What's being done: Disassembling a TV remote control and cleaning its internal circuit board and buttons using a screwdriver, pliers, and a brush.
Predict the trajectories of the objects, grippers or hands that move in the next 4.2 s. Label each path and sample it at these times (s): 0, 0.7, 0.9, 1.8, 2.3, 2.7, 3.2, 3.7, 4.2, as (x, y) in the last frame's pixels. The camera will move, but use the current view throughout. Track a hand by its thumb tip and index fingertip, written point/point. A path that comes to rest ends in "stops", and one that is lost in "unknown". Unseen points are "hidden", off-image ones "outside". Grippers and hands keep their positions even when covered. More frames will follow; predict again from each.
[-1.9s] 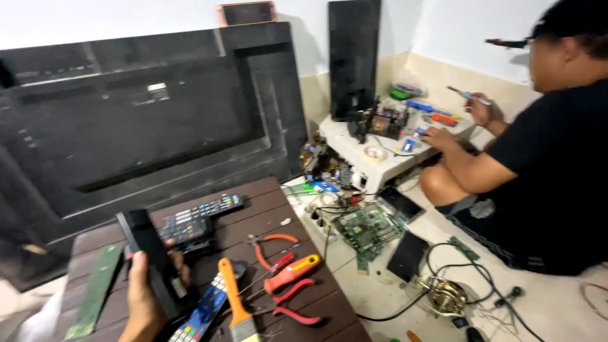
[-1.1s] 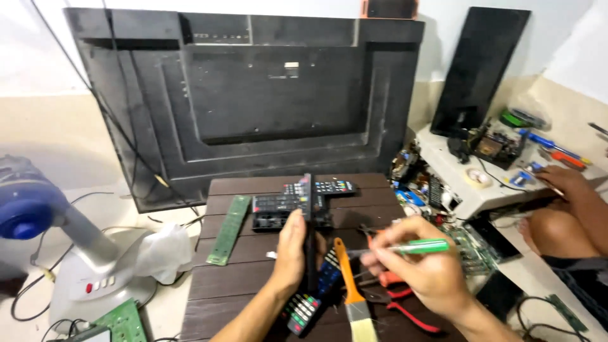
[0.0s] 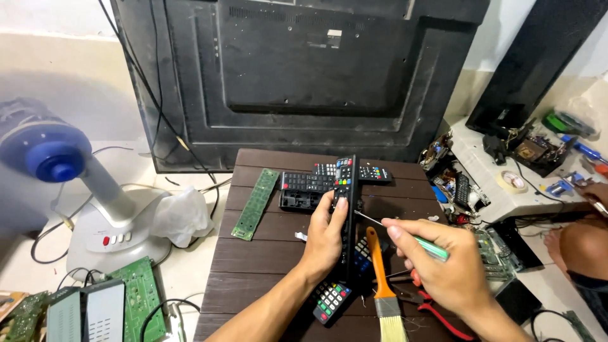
black remote control (front shell with keypad): (347, 209) (338, 203) (341, 206) (333, 200) (330, 194) (340, 190) (317, 188) (315, 186) (321, 184)
green-handled screwdriver: (418, 242) (409, 214) (412, 206) (366, 215) (363, 217) (375, 225) (355, 244) (353, 245) (400, 221)
left hand: (342, 203)/(351, 198) (340, 202)/(342, 195) (342, 203)/(344, 194) (337, 202)/(336, 187) (335, 201)/(334, 185) (353, 210)/(341, 189) (335, 200)/(330, 198) (331, 197)/(323, 190) (338, 200)/(321, 177)
right hand: (396, 237)/(384, 228) (388, 227)/(378, 215) (396, 221)/(379, 209) (394, 229)/(376, 211) (391, 232)/(373, 211) (388, 237)/(372, 236) (373, 262)/(356, 238) (382, 269)/(357, 236) (391, 227)/(370, 213)

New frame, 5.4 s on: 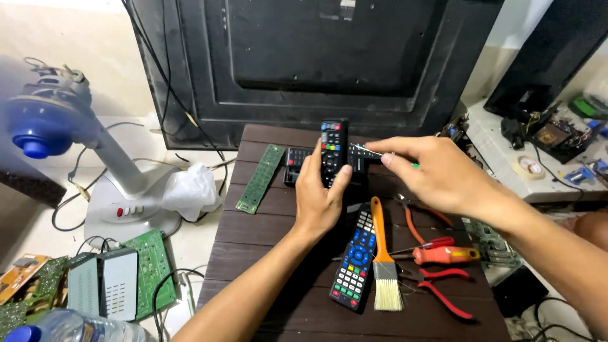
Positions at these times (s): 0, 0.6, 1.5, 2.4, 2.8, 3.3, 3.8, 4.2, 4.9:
black remote control (front shell with keypad): (333, 155) (339, 145) (335, 149) (310, 166) (312, 169) (316, 170) (315, 169) (317, 172) (325, 180)
green-handled screwdriver: (399, 160) (379, 139) (376, 137) (370, 218) (371, 224) (376, 231) (363, 223) (377, 232) (385, 231)
left hand: (346, 166)/(322, 137) (339, 167)/(333, 128) (335, 161)/(340, 136) (297, 150)/(299, 130) (301, 155)/(301, 133) (303, 154)/(300, 132) (301, 153)/(297, 129) (302, 155)/(298, 137) (314, 159)/(315, 139)
right hand: (389, 158)/(371, 152) (333, 156)/(370, 144) (334, 155)/(365, 143) (363, 220)/(360, 220) (367, 227)/(360, 218) (369, 233)/(362, 225) (379, 229)/(369, 213) (373, 229)/(361, 230) (374, 229)/(361, 228)

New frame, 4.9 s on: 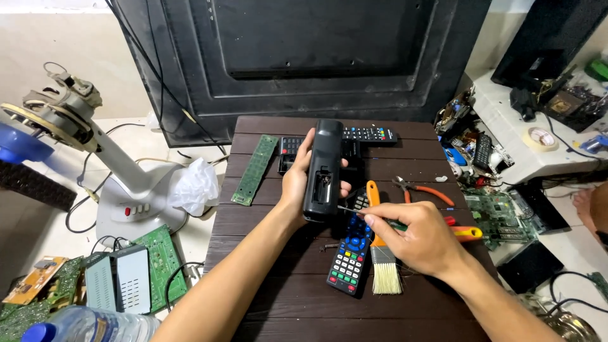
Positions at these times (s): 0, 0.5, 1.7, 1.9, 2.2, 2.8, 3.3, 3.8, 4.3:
black remote control (front shell with keypad): (324, 171) (323, 171) (332, 175) (330, 174) (334, 178) (344, 182) (343, 185) (351, 199) (332, 178)
black remote back cover: hidden hidden hidden hidden hidden hidden hidden (373, 192) (418, 304)
brown circuit board: hidden hidden hidden hidden hidden hidden hidden (353, 196) (333, 175)
green-handled screwdriver: (385, 219) (375, 216) (388, 208) (373, 192) (397, 205) (378, 188) (382, 193) (410, 165) (385, 186)
left hand: (311, 149)/(312, 129) (313, 150)/(317, 128) (322, 149)/(330, 128) (320, 147)/(333, 132) (324, 144)/(352, 153) (345, 159)/(359, 151) (337, 163)/(353, 154) (346, 164)/(369, 195) (318, 149)/(347, 161)
right hand: (374, 218)/(360, 219) (372, 215)/(360, 211) (376, 206)/(368, 204) (382, 197)/(374, 191) (380, 204)/(370, 199) (385, 199)/(374, 195) (387, 192)/(390, 198) (416, 164)/(427, 176) (367, 201)/(390, 204)

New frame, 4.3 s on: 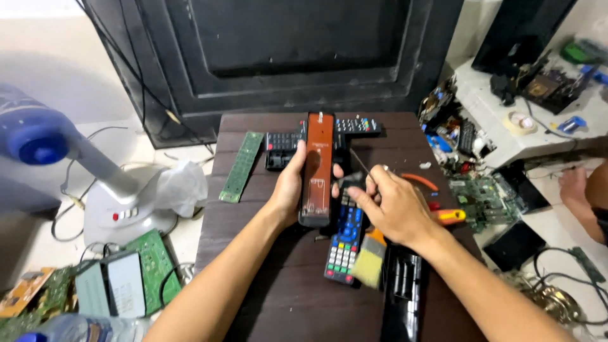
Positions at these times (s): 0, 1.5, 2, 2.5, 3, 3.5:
black remote control (front shell with keypad): (317, 171) (308, 161) (322, 149) (326, 156) (332, 153) (336, 165)
black remote back cover: (405, 290) (355, 144) (373, 151) stops
brown circuit board: (318, 167) (308, 157) (323, 147) (327, 154) (333, 151) (336, 161)
green-handled screwdriver: (369, 176) (399, 134) (374, 173) (375, 173) (367, 171) (367, 171)
orange-handled paintbrush: (372, 247) (372, 247) (372, 247) (378, 238) (339, 190) (341, 127)
left hand: (301, 142)/(332, 153) (282, 136)/(320, 152) (299, 131)/(337, 136) (305, 132)/(343, 139) (309, 132)/(348, 142) (315, 137)/(348, 151)
right hand: (352, 191)/(375, 193) (382, 153)/(401, 142) (380, 176)/(378, 163) (391, 219)/(381, 207) (377, 193)/(369, 181) (380, 156)/(362, 148)

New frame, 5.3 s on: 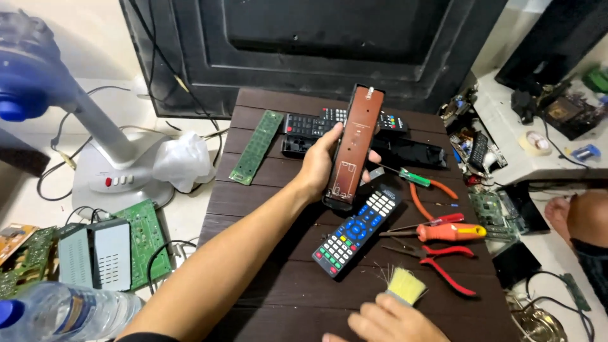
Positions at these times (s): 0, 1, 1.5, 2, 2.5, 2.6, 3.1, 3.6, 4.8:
black remote control (front shell with keypad): (353, 149) (356, 153) (363, 151) (356, 154) (356, 156) (356, 154) (351, 152) (354, 152) (369, 190)
brown circuit board: (355, 145) (358, 149) (365, 148) (361, 150) (360, 155) (360, 154) (377, 152) (434, 138) (469, 145)
green-handled screwdriver: (409, 176) (416, 156) (406, 150) (411, 145) (397, 161) (395, 149) (421, 144) (501, 158) (537, 172)
orange-handled paintbrush: (399, 296) (393, 316) stops
left hand: (337, 124)/(374, 132) (343, 124)/(373, 141) (352, 129)/(374, 156) (346, 125)/(375, 149) (354, 125)/(366, 153) (353, 124)/(365, 151) (354, 120)/(376, 135) (349, 123)/(361, 138) (370, 249)/(342, 203)
right hand: (363, 327)/(348, 323) (427, 167)/(420, 151) (423, 155)/(420, 144) (422, 152)/(415, 144) (399, 166)/(390, 162) (391, 160)/(385, 162) (398, 149)/(395, 150) (447, 144)/(450, 125) (481, 153)/(491, 128)

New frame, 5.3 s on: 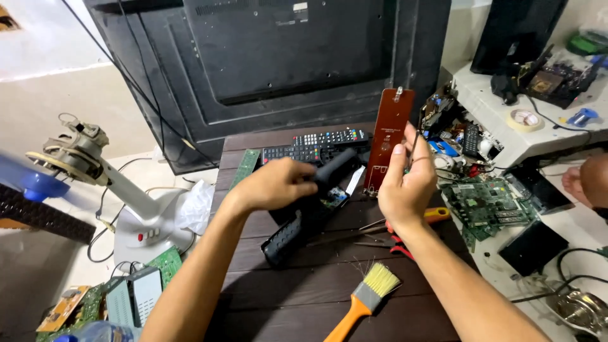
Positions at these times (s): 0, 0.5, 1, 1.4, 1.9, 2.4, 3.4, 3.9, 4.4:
black remote back cover: (344, 152) (344, 152) (344, 152) (358, 164) (343, 168) (247, 140) (237, 162) (230, 177) (230, 177)
brown circuit board: (389, 142) (400, 139) (481, 193) (420, 266) (417, 259) (416, 257) (417, 263) (352, 193) (327, 181)
green-handled screwdriver: (412, 155) (423, 150) (441, 229) (458, 299) (450, 291) (448, 288) (466, 291) (405, 208) (396, 250)
remote with blue and white buttons: (323, 178) (333, 216) (323, 234) stops
black remote back cover: (286, 174) (286, 174) (286, 174) (276, 182) (263, 193) (232, 205) (258, 197) stops
left hand: (311, 192)/(312, 189) (316, 230)/(317, 205) (329, 172)/(340, 158) (315, 180)/(311, 172) (295, 188)/(296, 161) (247, 174)/(221, 158) (284, 179)/(254, 152) (350, 173)/(384, 184) (298, 159)/(358, 166)
right hand: (400, 147)/(406, 125) (412, 144)/(418, 123) (483, 211)/(496, 179) (435, 276)/(437, 251) (432, 269)/(436, 245) (429, 269)/(434, 243) (431, 269)/(432, 241) (371, 196)/(379, 184) (384, 251)/(377, 240)

